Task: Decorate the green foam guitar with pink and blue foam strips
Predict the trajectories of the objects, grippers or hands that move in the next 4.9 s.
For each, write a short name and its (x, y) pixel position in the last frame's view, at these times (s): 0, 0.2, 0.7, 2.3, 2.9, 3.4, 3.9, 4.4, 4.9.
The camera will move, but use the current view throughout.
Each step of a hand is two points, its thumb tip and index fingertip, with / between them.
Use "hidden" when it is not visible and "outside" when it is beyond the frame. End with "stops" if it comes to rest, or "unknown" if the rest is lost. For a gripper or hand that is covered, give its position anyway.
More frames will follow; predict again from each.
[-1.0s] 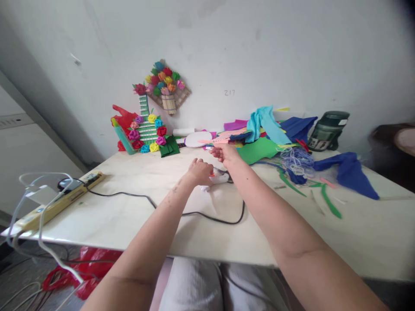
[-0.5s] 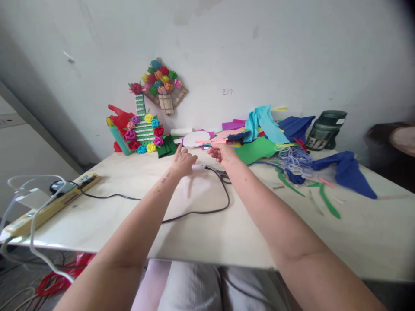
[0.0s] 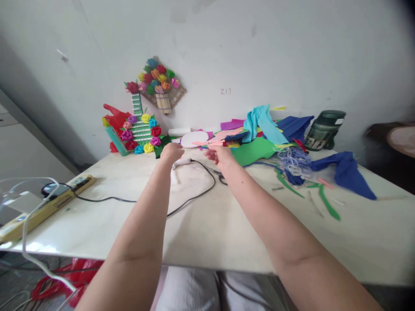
green foam guitar with pink strips: (220, 138) (221, 139) (220, 143) (220, 145) (220, 145) (221, 143) (221, 144) (218, 141) (239, 142)
right hand: (208, 148)/(207, 150) (209, 148)/(208, 149) (208, 157)/(208, 159) (209, 160)/(208, 166) (228, 157)/(227, 160) (224, 151)/(221, 158) unknown

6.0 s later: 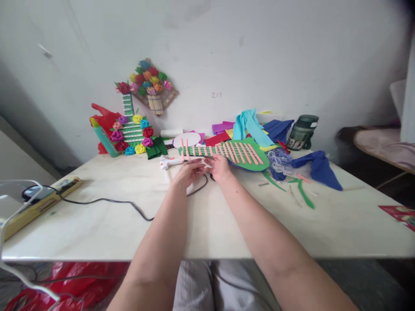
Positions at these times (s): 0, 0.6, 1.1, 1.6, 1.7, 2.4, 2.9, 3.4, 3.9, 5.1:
green foam guitar with pink strips: (230, 153) (232, 156) (232, 156) (231, 157) (229, 156) (227, 157) (226, 154) (227, 158) (225, 160) (225, 161)
left hand: (201, 164)/(201, 160) (202, 160)/(203, 160) (202, 159)/(202, 161) (198, 157)/(196, 160) (197, 157)/(196, 161) (197, 158)/(194, 157) (195, 158)/(190, 151) (193, 160)/(190, 157) (190, 160)/(191, 158) (201, 164)/(202, 163)
right hand: (213, 155)/(208, 154) (210, 159)/(208, 156) (210, 159)/(208, 157) (210, 161)/(206, 159) (208, 163)/(204, 163) (210, 158)/(211, 161) (217, 144)/(218, 149) unknown

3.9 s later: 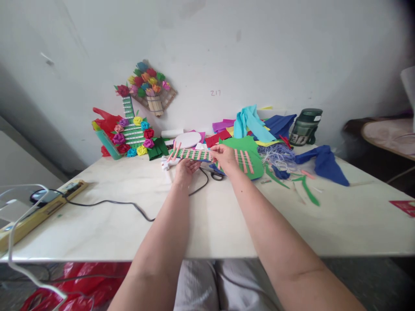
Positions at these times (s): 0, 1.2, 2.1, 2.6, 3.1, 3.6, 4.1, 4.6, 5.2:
left hand: (190, 160)/(191, 158) (201, 163)/(202, 162) (204, 158)/(204, 165) (210, 167)/(206, 171) (209, 162)/(206, 165) (203, 158)/(199, 163) (205, 160)/(204, 161) (208, 159)/(209, 160) (208, 159)/(209, 156)
right hand: (210, 151)/(211, 150) (208, 156)/(209, 159) (202, 160)/(203, 150) (206, 169)/(203, 151) (205, 164)/(202, 152) (212, 155)/(214, 155) (208, 155)/(209, 159) (210, 154)/(212, 161) (219, 148)/(219, 153)

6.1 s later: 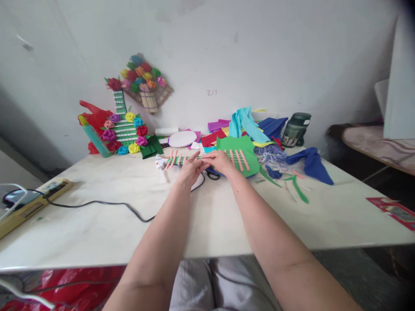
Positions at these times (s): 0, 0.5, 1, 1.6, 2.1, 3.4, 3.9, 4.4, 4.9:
green foam guitar with pink strips: (221, 161) (221, 161) (221, 161) (221, 161) (219, 160) (209, 144) (203, 144) (203, 145) (205, 154)
black-handled scissors: (212, 175) (212, 175) (212, 175) (212, 175) (212, 175) (212, 175) (208, 171) (221, 175) hidden
blue foam strip: (220, 174) (220, 174) (220, 174) (220, 174) (219, 174) (218, 158) (219, 160) (212, 158) (213, 167)
left hand: (202, 161)/(200, 151) (202, 159)/(204, 151) (198, 152)/(205, 148) (205, 168)/(201, 174) (197, 163)/(201, 163) (173, 153)/(179, 150) (170, 154)/(175, 152) (170, 154)/(174, 153) (178, 153)/(180, 153)
right hand: (203, 159)/(201, 159) (205, 156)/(204, 159) (207, 154)/(208, 159) (245, 147)/(237, 145) (232, 147)/(228, 145) (203, 172)/(209, 176) (211, 175)/(207, 171) (216, 174)/(212, 176) (210, 166)/(205, 164)

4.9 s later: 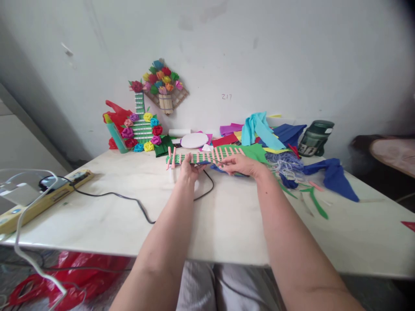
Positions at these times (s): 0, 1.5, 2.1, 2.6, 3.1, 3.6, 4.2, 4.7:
blue foam strip: (226, 170) (222, 165) (222, 165) (222, 164) (222, 164) (222, 163) (216, 160) (216, 160)
left hand: (190, 153)/(193, 154) (204, 160)/(198, 148) (205, 159)/(199, 149) (206, 159)/(197, 147) (206, 159)/(197, 148) (200, 152)/(199, 150) (197, 152)/(197, 152) (194, 151)/(196, 151)

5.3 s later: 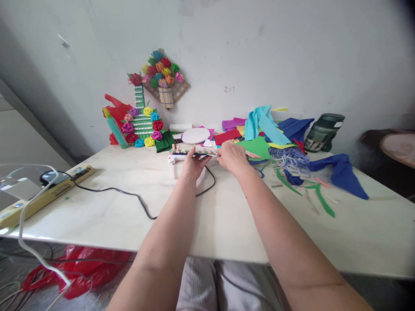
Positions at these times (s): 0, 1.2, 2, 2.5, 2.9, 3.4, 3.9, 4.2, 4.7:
blue foam strip: (217, 156) (216, 156) (221, 158) (229, 150) stops
left hand: (196, 146)/(198, 146) (194, 146)/(198, 146) (197, 150)/(196, 149) (189, 149)/(190, 148) stops
right hand: (218, 156)/(218, 156) (217, 157)/(217, 156) (222, 156)/(222, 156) (216, 165)/(214, 164) (215, 163)/(213, 161) stops

